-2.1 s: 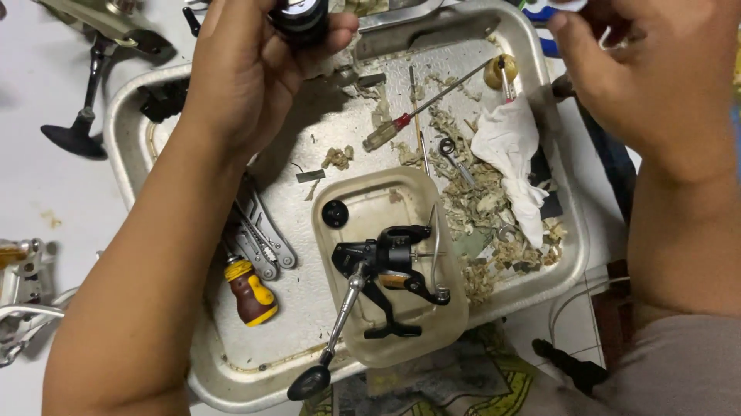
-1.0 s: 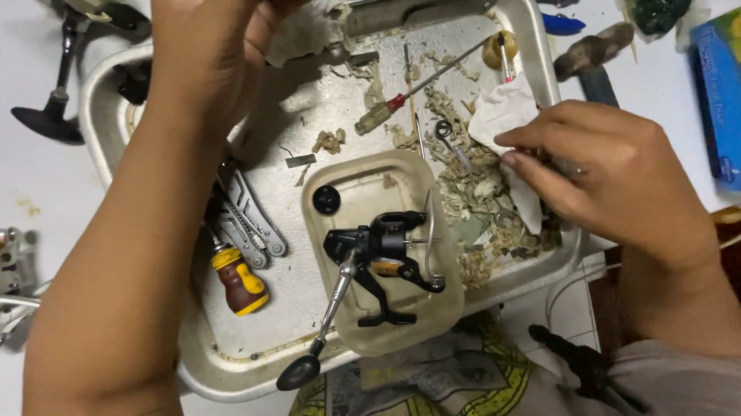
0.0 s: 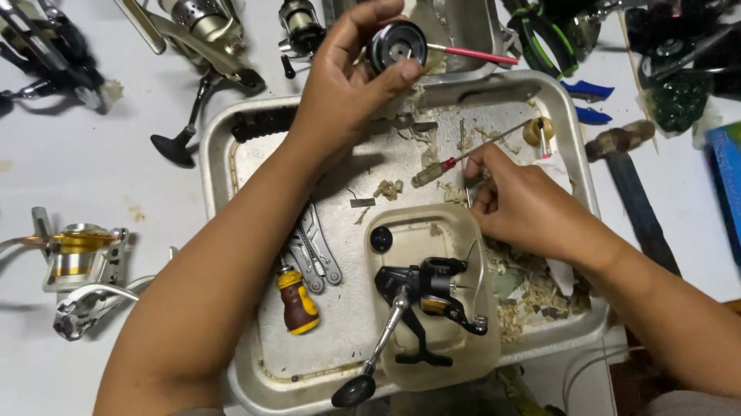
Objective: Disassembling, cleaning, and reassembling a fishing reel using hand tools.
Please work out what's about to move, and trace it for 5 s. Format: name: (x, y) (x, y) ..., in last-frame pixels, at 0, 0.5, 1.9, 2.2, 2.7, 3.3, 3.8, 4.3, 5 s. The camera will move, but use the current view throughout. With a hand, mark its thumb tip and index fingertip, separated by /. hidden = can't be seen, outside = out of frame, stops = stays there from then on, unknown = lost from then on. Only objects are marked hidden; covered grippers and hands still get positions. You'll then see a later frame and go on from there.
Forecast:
black reel spool with blue-green line: (397, 49) (409, 77) (424, 85) (425, 86) (423, 95) (422, 95) (421, 99) (423, 94) (434, 99)
small screwdriver with dark red handle: (468, 199) (517, 230) (443, 71) (445, 74) hidden hidden hidden (453, 78) (484, 70)
left hand: (418, 71)/(399, 16) (444, 104)/(436, 50) (462, 109)/(450, 51) (464, 111)/(454, 53) (463, 112)/(449, 77) (457, 109)/(438, 71) (453, 108)/(434, 73) (456, 117)/(431, 66) (462, 119)/(446, 67)
right hand: (465, 222)/(466, 183) (540, 197)/(529, 174) (487, 101)/(454, 87) (480, 109)/(454, 90) (472, 113)/(444, 85) (474, 109)/(442, 76) (468, 109)/(435, 75) (471, 117)/(449, 84) (504, 108)/(480, 84)

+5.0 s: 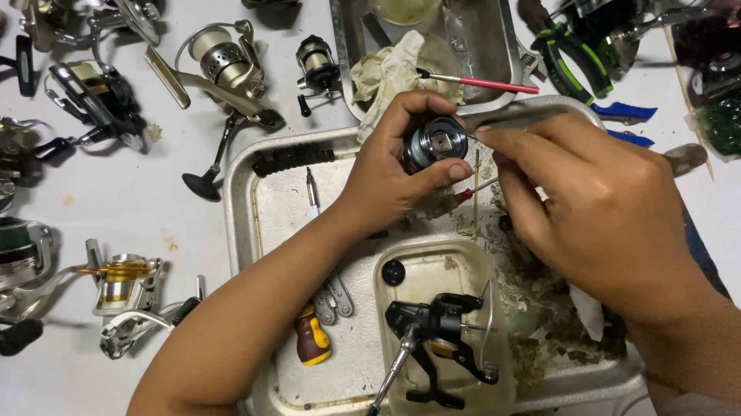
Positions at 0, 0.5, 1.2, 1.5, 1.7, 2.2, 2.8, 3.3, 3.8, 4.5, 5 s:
black reel spool with blue-green line: (437, 144) (438, 147) (433, 144) (433, 145) (436, 147) (440, 148) (439, 148) (423, 173) (417, 178) (421, 196) (421, 202)
small screwdriver with dark red handle: (471, 135) (460, 143) (452, 138) (451, 138) (456, 142) (457, 140) (468, 135) (447, 155) (438, 162) hidden hidden
left hand: (465, 165)/(450, 112) (476, 170)/(455, 117) (473, 165)/(448, 117) (472, 164)/(446, 118) (475, 170)/(449, 116) (476, 171)/(453, 120) (426, 127)/(469, 113) (416, 124)/(471, 127) (413, 120)/(474, 127) (403, 146)/(464, 113) (418, 156)/(466, 115)
right hand: (510, 155)/(483, 131) (491, 167)/(472, 142) (486, 164)/(466, 135) (485, 163)/(466, 132) (488, 166)/(470, 136) (490, 162)/(473, 139) (512, 143)/(485, 135) (491, 162)/(457, 148) (484, 172)/(454, 156) (444, 217)/(433, 176) (443, 223)/(434, 190)

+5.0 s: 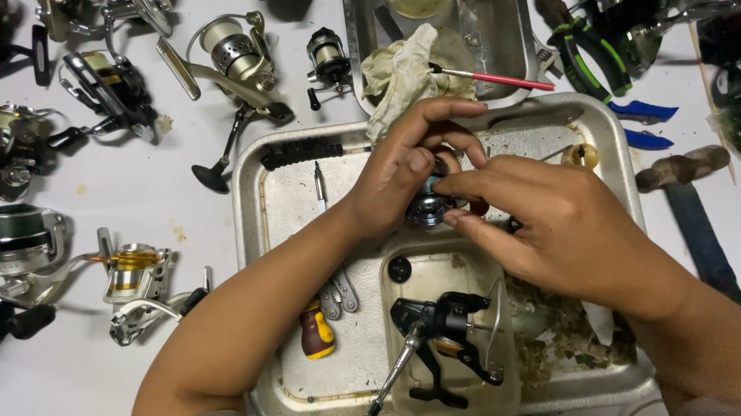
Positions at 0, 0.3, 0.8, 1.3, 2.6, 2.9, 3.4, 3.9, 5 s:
black reel spool with blue-green line: (430, 200) (430, 193) (432, 190) (432, 188) (432, 185) (589, 181) (643, 271) (642, 267) (543, 155)
black spinning reel body with crank: (437, 321) (437, 321) (437, 321) (437, 321) (437, 321) (437, 321) (460, 324) (469, 329) (414, 272)
left hand: (427, 152)/(478, 111) (420, 127)/(471, 99) (431, 116)/(479, 106) (428, 110)/(474, 102) (407, 113)/(448, 119) (499, 361)/(515, 180) (450, 359)/(463, 292) (473, 390)/(509, 288) (429, 332)/(404, 191)
right hand: (451, 222)/(442, 187) (456, 215)/(442, 187) (447, 224)/(441, 201) (451, 225)/(443, 184) (437, 211)/(420, 157) (569, 212)/(610, 145) (697, 278)/(626, 246) (720, 277)/(621, 234) (597, 142)/(517, 131)

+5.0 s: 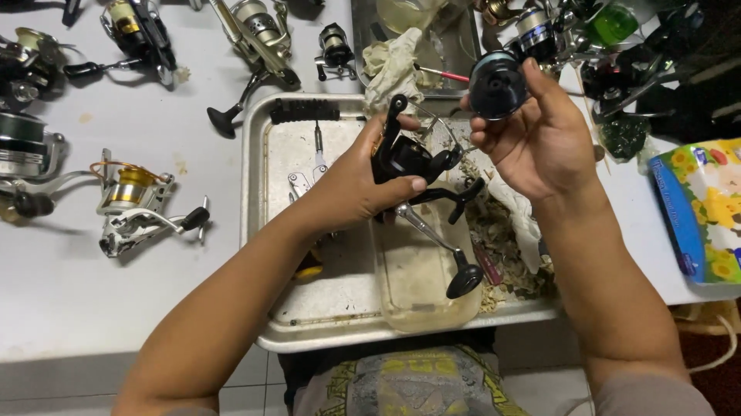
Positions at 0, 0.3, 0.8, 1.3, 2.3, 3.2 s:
black reel spool with blue-green line: (497, 87) (470, 99) (457, 111) (466, 105) (442, 123) (435, 129)
left hand: (426, 183)/(404, 113) (420, 171)/(410, 120) (422, 178)/(413, 127) (422, 178)/(415, 122) (421, 180)/(407, 123) (424, 184)/(407, 124)
right hand: (528, 66)/(480, 78) (497, 77)/(463, 92) (478, 91)/(468, 98) (488, 86)/(459, 101) (465, 118)/(465, 115) (445, 140)/(453, 120)

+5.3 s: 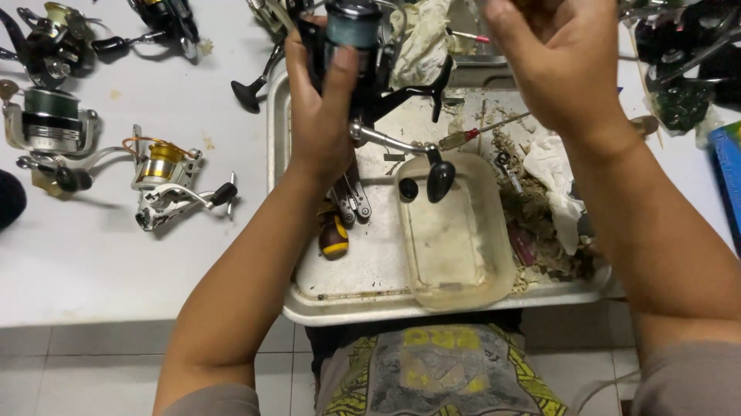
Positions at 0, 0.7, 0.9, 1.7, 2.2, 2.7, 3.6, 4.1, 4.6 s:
black reel spool with blue-green line: (351, 37) (357, 45) (374, 47) (435, 97) (436, 101) (448, 117) (449, 130) (446, 130) (458, 127)
black spinning reel body with crank: (353, 83) (359, 96) (369, 95) (407, 116) (406, 118) (412, 127) (411, 136) (406, 134) (411, 130)
round black and gold drag knob: (408, 190) hidden hidden (463, 66) (469, 80) (478, 112) (480, 124) (477, 120) (491, 120)
left hand: (336, 61)/(317, 31) (320, 50)/(316, 28) (371, 71)/(346, 32) (427, 110)/(419, 77) (432, 117)/(423, 81) (447, 142)/(430, 92) (448, 159)/(438, 107) (442, 157)/(441, 102) (452, 159)/(451, 104)

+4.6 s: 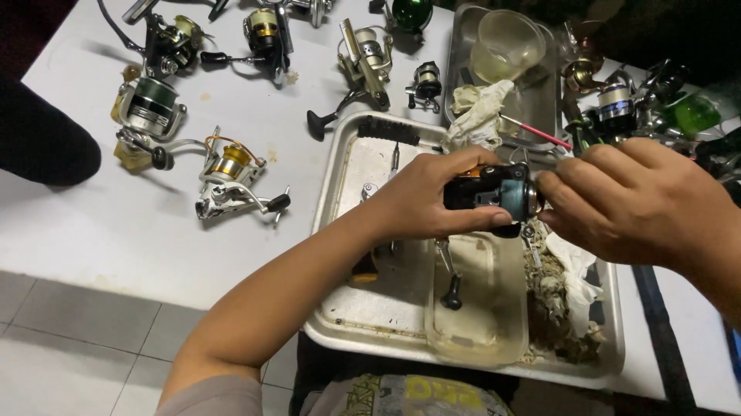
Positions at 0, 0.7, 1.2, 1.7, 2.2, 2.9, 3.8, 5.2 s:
black reel spool with blue-green line: (511, 198) (579, 123) (557, 109) (570, 125) (578, 142) (576, 142) (569, 157) (570, 157)
black spinning reel body with crank: (469, 191) (533, 108) (514, 93) (526, 107) (535, 122) (532, 122) (531, 135) (530, 136)
round black and gold drag knob: (538, 199) (600, 152) (580, 134) (598, 146) (600, 158) (598, 154) (587, 171) (592, 171)
left hand: (504, 223)/(506, 177) (571, 150)/(568, 94) (551, 133)/(544, 74) (567, 142)/(557, 91) (569, 151)/(553, 115) (568, 168)/(561, 116) (560, 183)/(566, 132) (564, 187)/(565, 131)
right hand: (541, 213)/(550, 186) (609, 141)/(608, 179) (596, 107)/(589, 169) (612, 129)/(599, 183) (591, 181)/(619, 139) (588, 158)/(619, 138) (593, 169)/(608, 188) (590, 175)/(623, 147)

